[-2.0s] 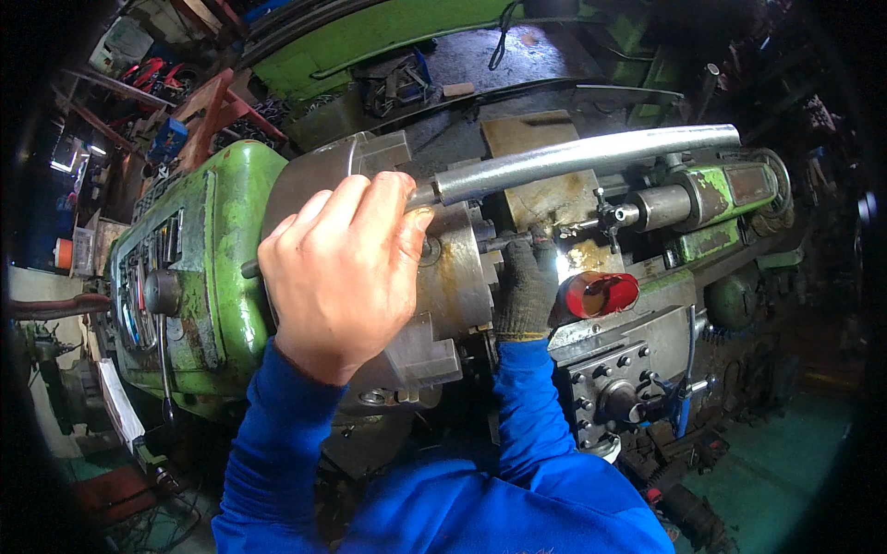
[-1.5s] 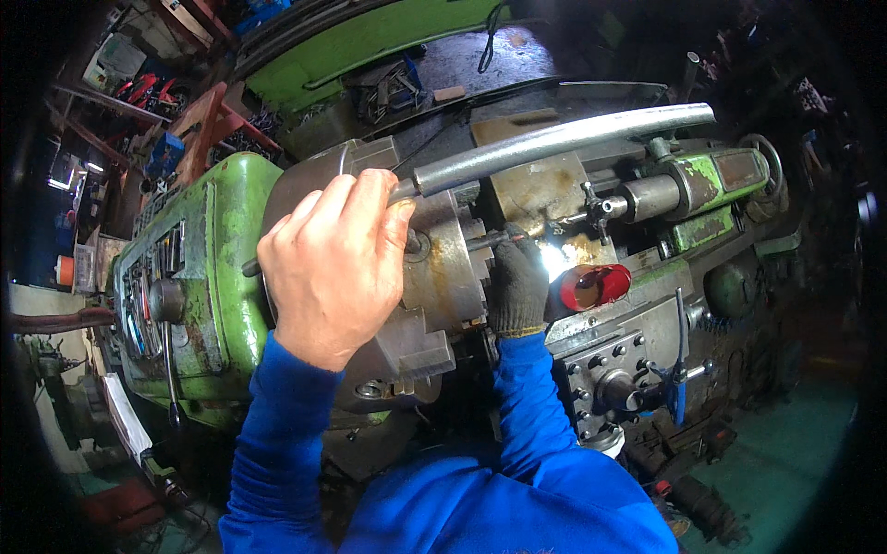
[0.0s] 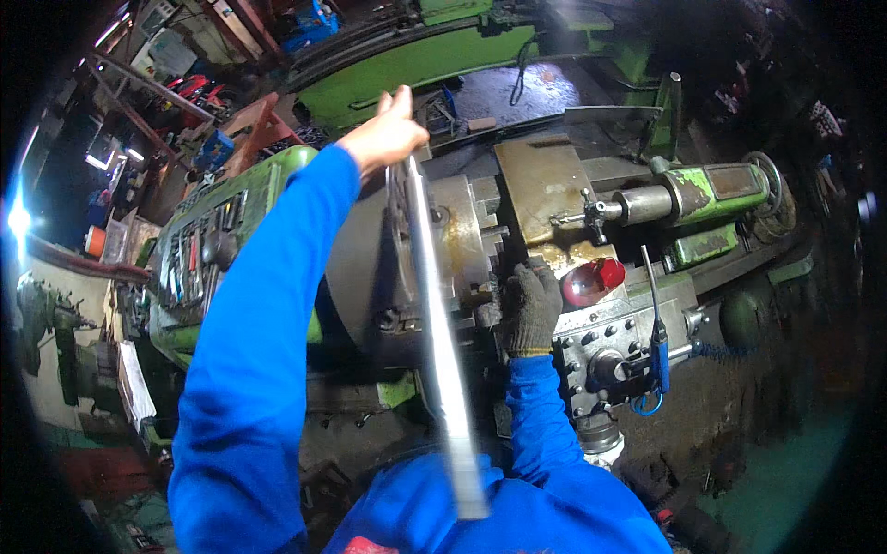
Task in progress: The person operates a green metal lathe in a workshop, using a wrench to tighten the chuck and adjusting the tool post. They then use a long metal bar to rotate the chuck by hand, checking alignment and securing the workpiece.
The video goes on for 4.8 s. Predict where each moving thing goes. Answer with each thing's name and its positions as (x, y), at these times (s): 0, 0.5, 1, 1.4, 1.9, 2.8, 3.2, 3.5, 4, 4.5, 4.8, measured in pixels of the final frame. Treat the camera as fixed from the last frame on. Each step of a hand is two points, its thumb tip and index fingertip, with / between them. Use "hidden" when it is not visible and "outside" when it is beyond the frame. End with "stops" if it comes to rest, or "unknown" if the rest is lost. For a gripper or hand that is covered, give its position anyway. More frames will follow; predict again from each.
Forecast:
chuck key with long steel pipe handle: (427, 284) (454, 105) (500, 158) (523, 179) (578, 189) (531, 208) (508, 238) (520, 210) (477, 100) (479, 120) (486, 124)
round steel lathe chuck: (395, 260) (395, 260) (395, 260) (395, 260) (395, 260) (395, 260) (395, 260) (395, 260) (427, 265) (393, 229) (426, 245)
left hand: (426, 138)/(412, 95) (483, 251)/(470, 193) (461, 172)/(437, 166) (458, 169)/(451, 155) (496, 177)/(493, 157) (484, 166)/(481, 151) (429, 166)/(442, 153) (419, 170)/(425, 157) (462, 154)/(426, 132) (459, 178)/(453, 143) (434, 184)/(430, 161)
right hand: (517, 279)/(522, 265) (561, 328)/(564, 295) (575, 158)/(603, 137) (637, 247)/(673, 222) (663, 259)/(703, 263) (602, 367)/(635, 347) (573, 400)/(574, 311) (642, 329)/(620, 258) (527, 141)/(502, 64) (471, 156)/(451, 125) (540, 107)/(540, 73)

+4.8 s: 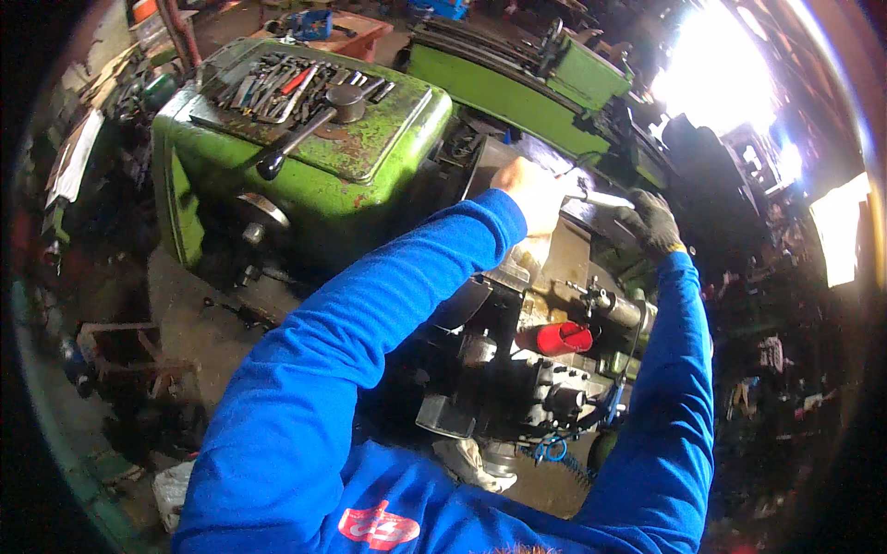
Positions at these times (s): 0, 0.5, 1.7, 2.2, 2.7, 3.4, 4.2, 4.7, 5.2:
chuck key with long steel pipe handle: (589, 197) (578, 181) (578, 176) (579, 174) (581, 176) (605, 191) (629, 219) (608, 197) (600, 199)
round steel lathe chuck: (506, 238) (466, 255) (486, 248) stops
left hand: (546, 206)/(548, 190) (524, 191)/(518, 171) (526, 167)/(509, 153) (526, 164)/(508, 154) (532, 160)/(519, 147) (557, 189)/(553, 174) (573, 199)/(565, 185) (559, 194)/(550, 176) (535, 186)/(541, 174)
right hand: (619, 212)/(628, 192) (633, 208)/(644, 196) (643, 216)/(654, 205) (637, 213)/(650, 210) (639, 220)/(654, 220) (626, 357)/(629, 358) (620, 363)/(623, 367) (618, 362)/(624, 364) (663, 243)/(675, 229)

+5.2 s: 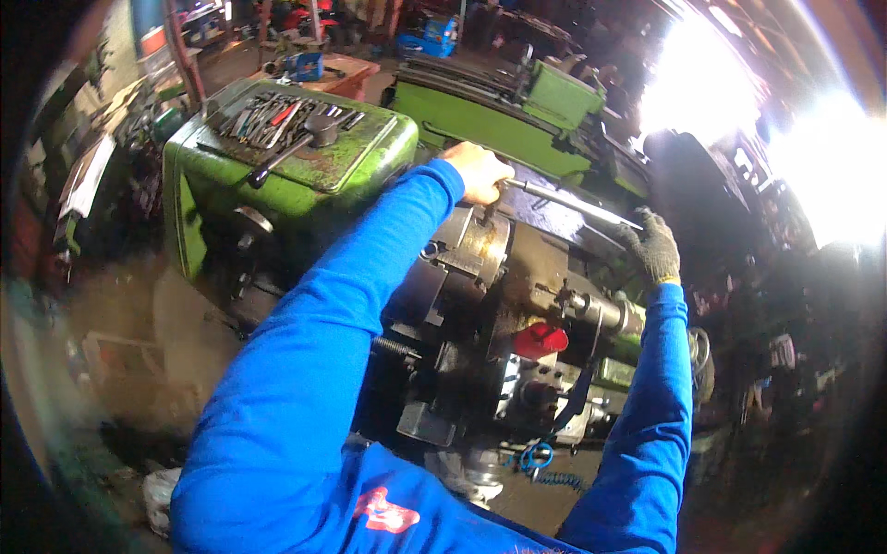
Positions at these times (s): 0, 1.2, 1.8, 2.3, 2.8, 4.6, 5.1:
chuck key with long steel pipe handle: (557, 198) (588, 195) (251, 259) (228, 349) (257, 340) hidden hidden
round steel lathe chuck: (450, 256) (450, 256) (450, 256) (450, 256) (450, 256) (449, 240) (443, 232)
left hand: (493, 191)/(499, 181) (542, 182)/(538, 171) (312, 323)/(299, 317) (264, 351)/(260, 353) (281, 356)/(279, 345) (480, 262)/(476, 228) (456, 301)/(456, 269)
right hand: (628, 233)/(641, 220) (611, 365)/(621, 367) (621, 371)/(628, 364) (631, 357)/(637, 365) (616, 356)/(620, 363) (607, 357)/(602, 363) (603, 354)/(600, 362)

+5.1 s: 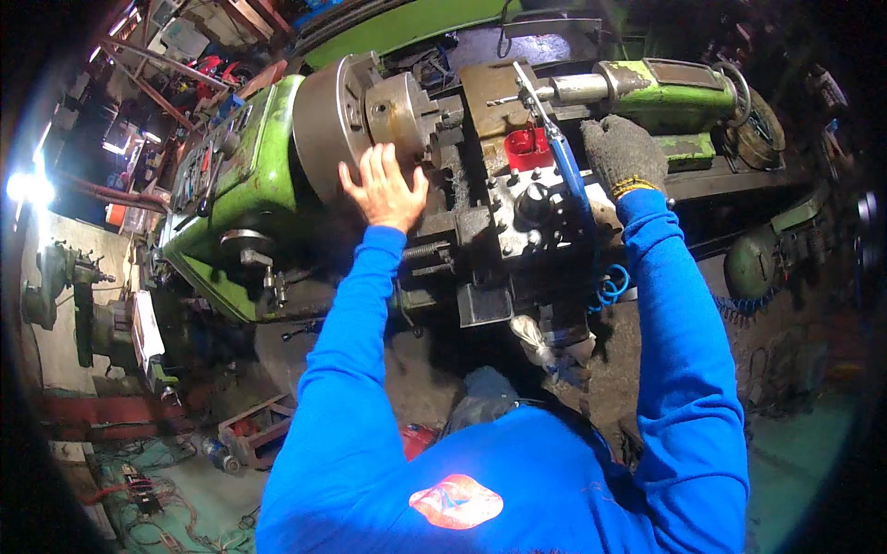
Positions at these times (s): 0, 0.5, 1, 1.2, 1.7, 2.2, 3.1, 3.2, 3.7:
left hand: (418, 171)/(391, 145) (442, 223)/(428, 190) (385, 93)/(361, 70) (404, 113)/(376, 102) (439, 224)/(407, 190) (369, 103)/(337, 68) (385, 136)/(332, 114) (350, 137)/(306, 120) (226, 189)/(222, 200)
right hand: (593, 122)/(606, 136) (588, 125)/(597, 139) (587, 125)/(599, 139) (590, 125)/(603, 142) (587, 122)/(599, 140) (585, 124)/(593, 139) (607, 120)/(623, 131) (607, 119)/(625, 128) (607, 121)/(621, 135)

